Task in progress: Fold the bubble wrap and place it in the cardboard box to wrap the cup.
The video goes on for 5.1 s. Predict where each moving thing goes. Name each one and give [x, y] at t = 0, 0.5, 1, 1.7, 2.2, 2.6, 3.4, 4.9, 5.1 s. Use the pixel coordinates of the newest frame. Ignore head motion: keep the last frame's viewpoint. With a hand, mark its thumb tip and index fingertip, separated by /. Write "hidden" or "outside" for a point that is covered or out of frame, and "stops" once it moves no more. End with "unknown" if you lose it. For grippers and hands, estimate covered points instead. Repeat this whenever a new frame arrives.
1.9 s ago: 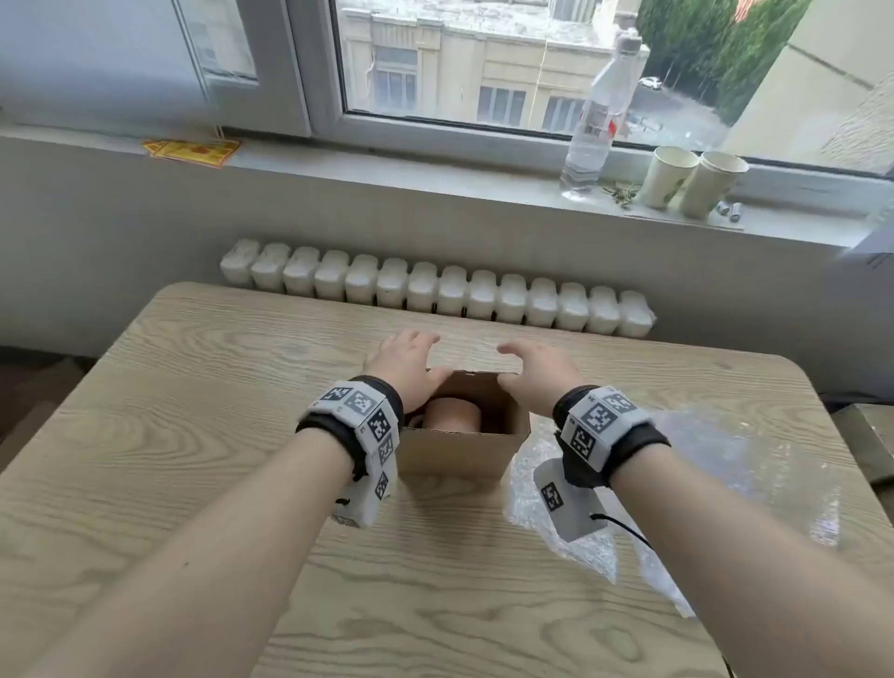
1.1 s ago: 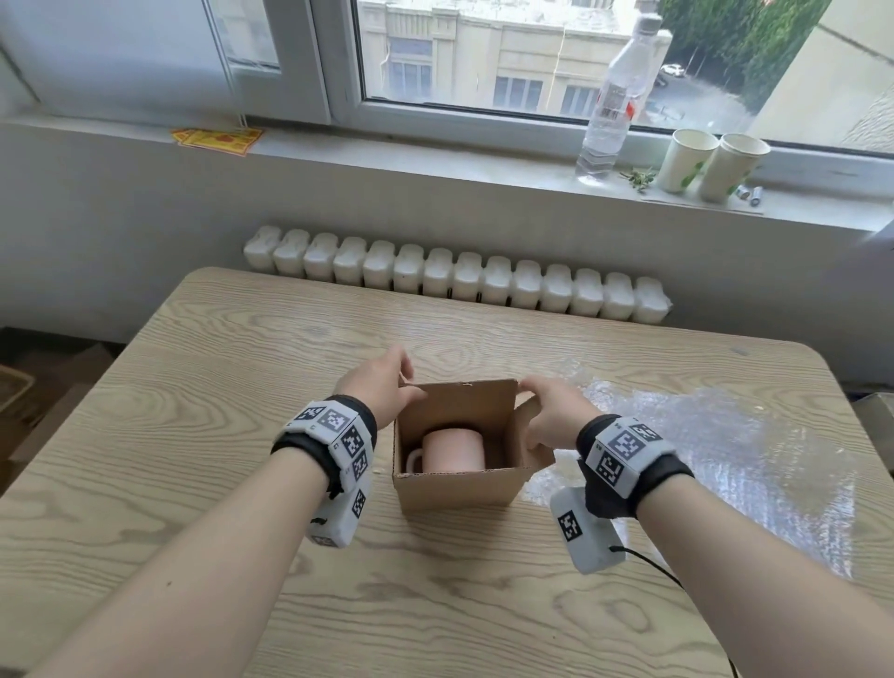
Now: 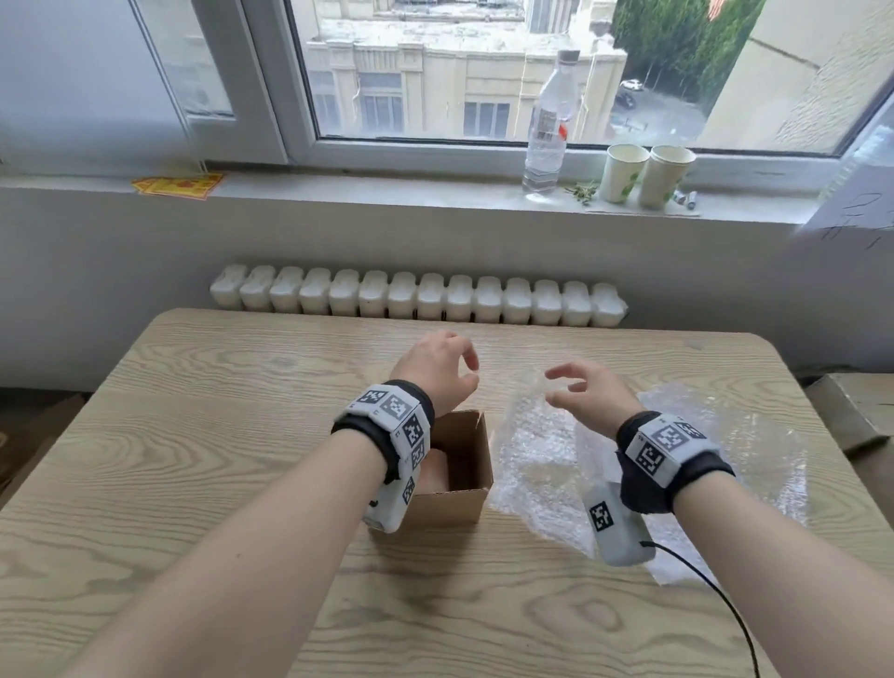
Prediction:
first bubble wrap sheet: [548, 464] [548, 464] [557, 460] [562, 321] [510, 312] [479, 336] [444, 344] [395, 414] [399, 432]
left hand: [477, 370]/[476, 362] [555, 402]/[550, 406] [543, 412]/[529, 408] [522, 294]/[551, 288] [432, 291]/[464, 265] [388, 326]/[416, 308] [352, 374]/[379, 377] [377, 480]/[358, 454] [338, 460]/[328, 438]
right hand: [544, 395]/[542, 374] [594, 431]/[583, 424] [582, 446]/[568, 436] [593, 352]/[586, 345] [535, 356]/[572, 347] [558, 354]/[536, 343] [544, 330]/[505, 321] [478, 406]/[441, 405] [472, 448]/[435, 453]

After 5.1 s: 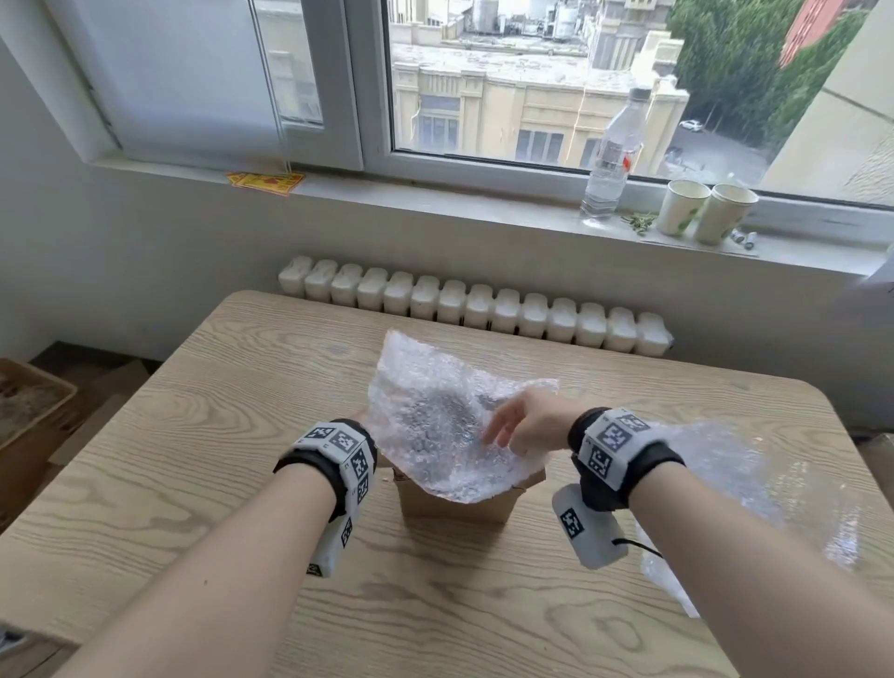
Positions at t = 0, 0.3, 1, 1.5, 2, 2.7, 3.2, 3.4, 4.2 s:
first bubble wrap sheet: [450, 419] [451, 429] [469, 437] [473, 446] [463, 458] stops
left hand: [389, 439]/[379, 419] [396, 426]/[405, 411] [450, 411]/[465, 409] [433, 447]/[449, 430] [454, 441]/[470, 427] [429, 466]/[439, 452] [442, 446]/[451, 441] [433, 443]/[448, 436] [452, 483]/[441, 455]
right hand: [515, 445]/[480, 444] [481, 467]/[474, 451] [509, 468]/[477, 455] [525, 467]/[498, 460] [476, 453]/[483, 453] [481, 460]/[478, 457] [474, 454]/[478, 452] [476, 452]/[484, 451] [457, 483]/[465, 457]

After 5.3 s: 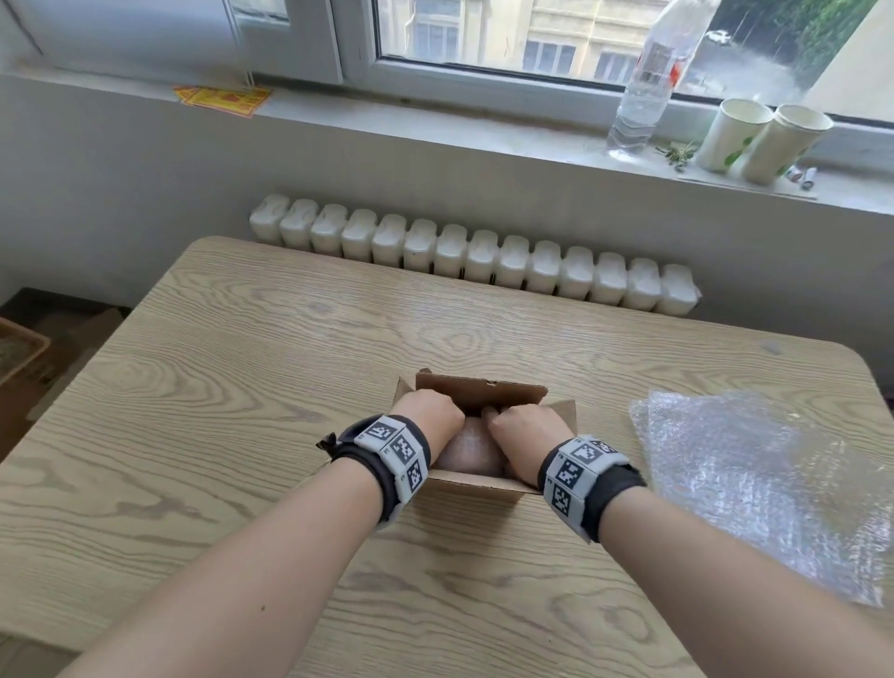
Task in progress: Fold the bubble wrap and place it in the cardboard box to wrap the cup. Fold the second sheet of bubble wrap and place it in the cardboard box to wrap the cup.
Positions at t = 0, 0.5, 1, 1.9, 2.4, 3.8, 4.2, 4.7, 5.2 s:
first bubble wrap sheet: [471, 447] [480, 444] [475, 441] [505, 443] stops
second bubble wrap sheet: [754, 482] [754, 482] [754, 482] [754, 482] [754, 482] [723, 474] [704, 384] [573, 305] [570, 310]
left hand: [438, 420]/[439, 422] [437, 403]/[433, 396] [455, 393]/[454, 399] [541, 368]/[536, 380] [714, 385]/[714, 393] [707, 417]/[711, 410] [673, 337]/[695, 330] [559, 244]/[538, 220] [504, 265]/[423, 234]
right hand: [504, 441]/[491, 421] [523, 400]/[512, 418] [472, 400]/[487, 408] [613, 386]/[595, 393] [798, 452]/[772, 453] [752, 474]/[737, 466] [703, 401]/[696, 395] [579, 438]/[587, 323] [661, 309]/[648, 308]

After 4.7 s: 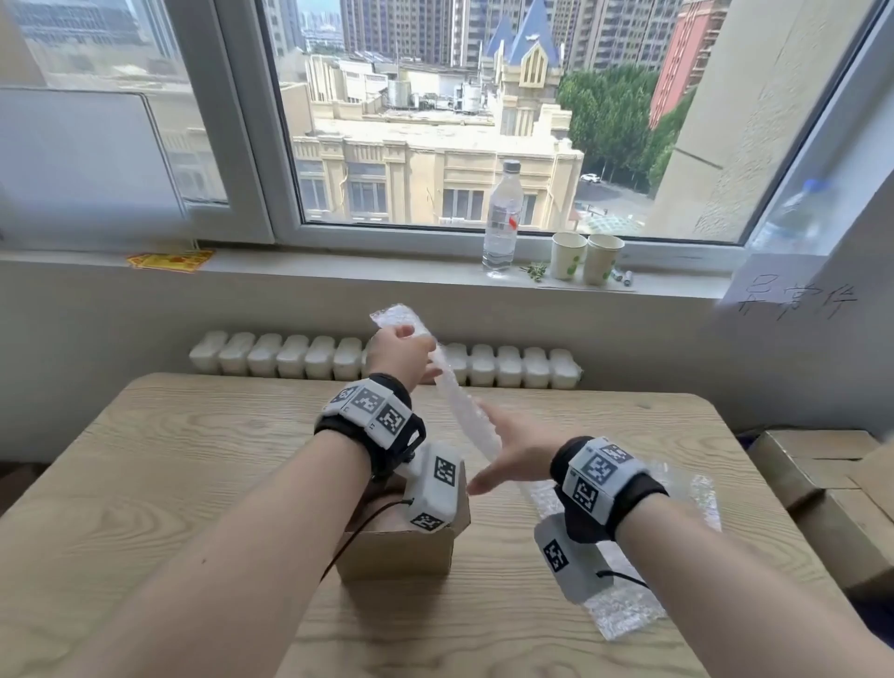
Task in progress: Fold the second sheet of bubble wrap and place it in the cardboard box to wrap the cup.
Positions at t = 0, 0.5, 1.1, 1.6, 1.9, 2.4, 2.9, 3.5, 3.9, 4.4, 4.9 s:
second bubble wrap sheet: [447, 384] [439, 388] [428, 398] [405, 476] [406, 472] [391, 475] [388, 485] [399, 490] [400, 498] [397, 498] [391, 505]
left hand: [428, 343]/[415, 328] [391, 362]/[333, 347] [351, 377]/[351, 380] [346, 448]/[342, 454] [325, 446]/[322, 446] [347, 456]/[337, 462] [344, 451]/[336, 436] [351, 507]/[366, 490] [363, 496]/[377, 481] [355, 519]/[376, 484] [370, 521]/[379, 482]
right hand: [463, 487]/[464, 397] [500, 377]/[485, 377] [502, 389]/[492, 377] [462, 462]/[459, 441] [478, 447]/[478, 398] [398, 507]/[389, 490] [415, 515]/[404, 493] [440, 468]/[421, 470] [432, 512]/[418, 495] [438, 500]/[428, 495] [425, 523]/[416, 511]

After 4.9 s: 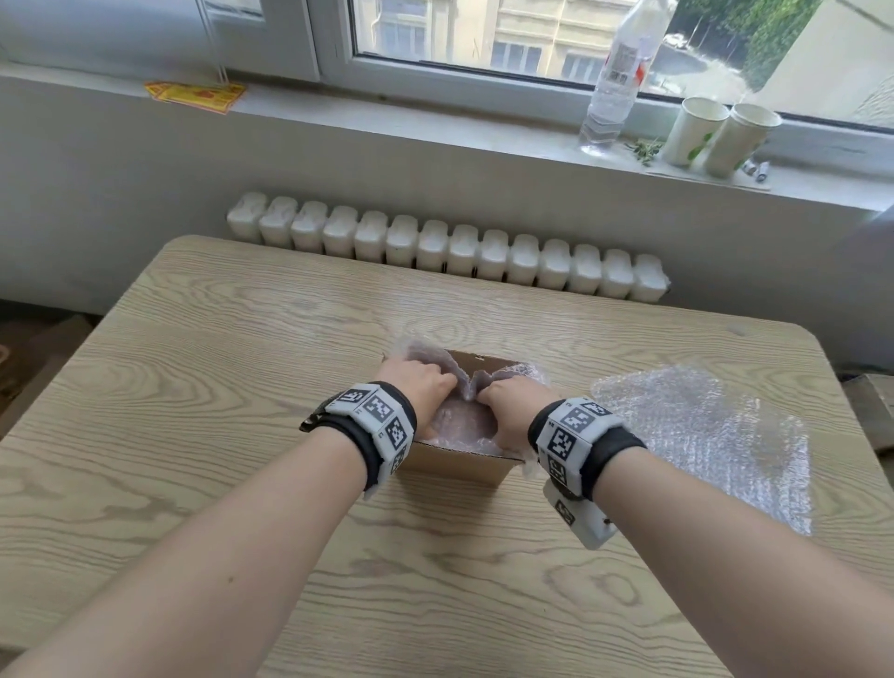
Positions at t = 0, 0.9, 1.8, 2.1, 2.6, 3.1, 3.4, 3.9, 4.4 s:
second bubble wrap sheet: [464, 412] [460, 421] [457, 430] [464, 434] stops
left hand: [439, 426]/[448, 386] [440, 425]/[460, 384] [430, 432]/[428, 410] [427, 432]/[429, 412] [420, 417]/[427, 410] [424, 435]/[425, 421] [453, 416]/[440, 393] [458, 439]/[451, 413] [419, 412]/[431, 391]
right hand: [499, 435]/[486, 419] [482, 432]/[474, 415] [491, 421]/[489, 426] [495, 407]/[490, 411] [519, 419]/[508, 408] [499, 429]/[493, 423] [488, 449]/[502, 427] [477, 425]/[477, 412] [523, 447]/[523, 429]

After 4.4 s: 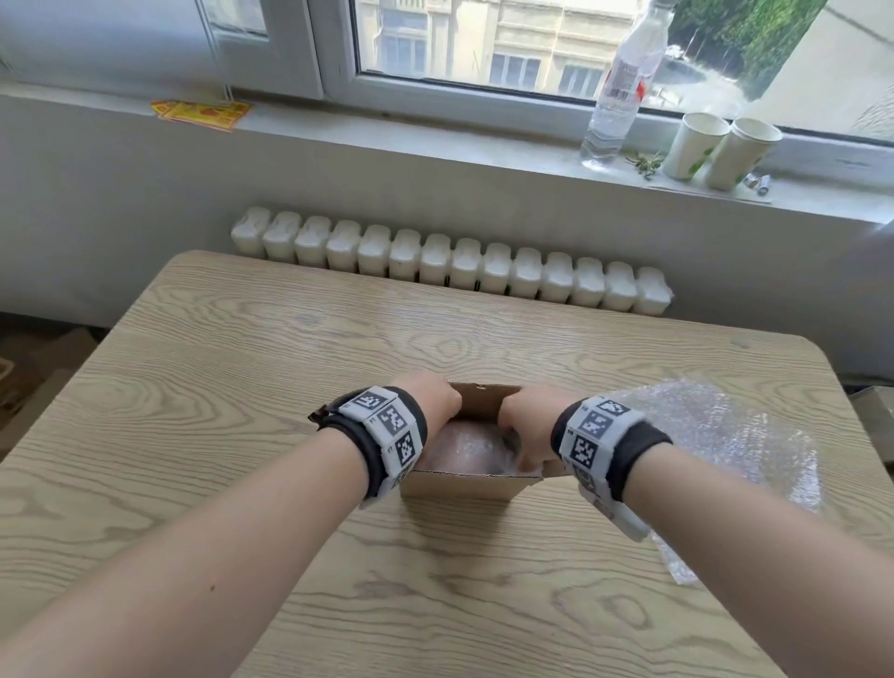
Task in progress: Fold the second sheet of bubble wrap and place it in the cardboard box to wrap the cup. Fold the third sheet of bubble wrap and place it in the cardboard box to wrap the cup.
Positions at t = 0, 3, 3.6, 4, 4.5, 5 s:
second bubble wrap sheet: [471, 450] [476, 445] [483, 441] [487, 438] stops
third bubble wrap sheet: [715, 468] [715, 468] [715, 468] [715, 468] [686, 478] [687, 464]
left hand: [423, 431]/[435, 409] [469, 413]/[466, 419] [656, 317]/[669, 318] [704, 372]/[707, 367] [634, 401]/[621, 378] [675, 368]/[656, 375]
right hand: [530, 466]/[529, 448] [510, 425]/[497, 418] [740, 397]/[710, 391] [801, 474]/[785, 467] [748, 480]/[743, 468] [726, 466]/[730, 459]

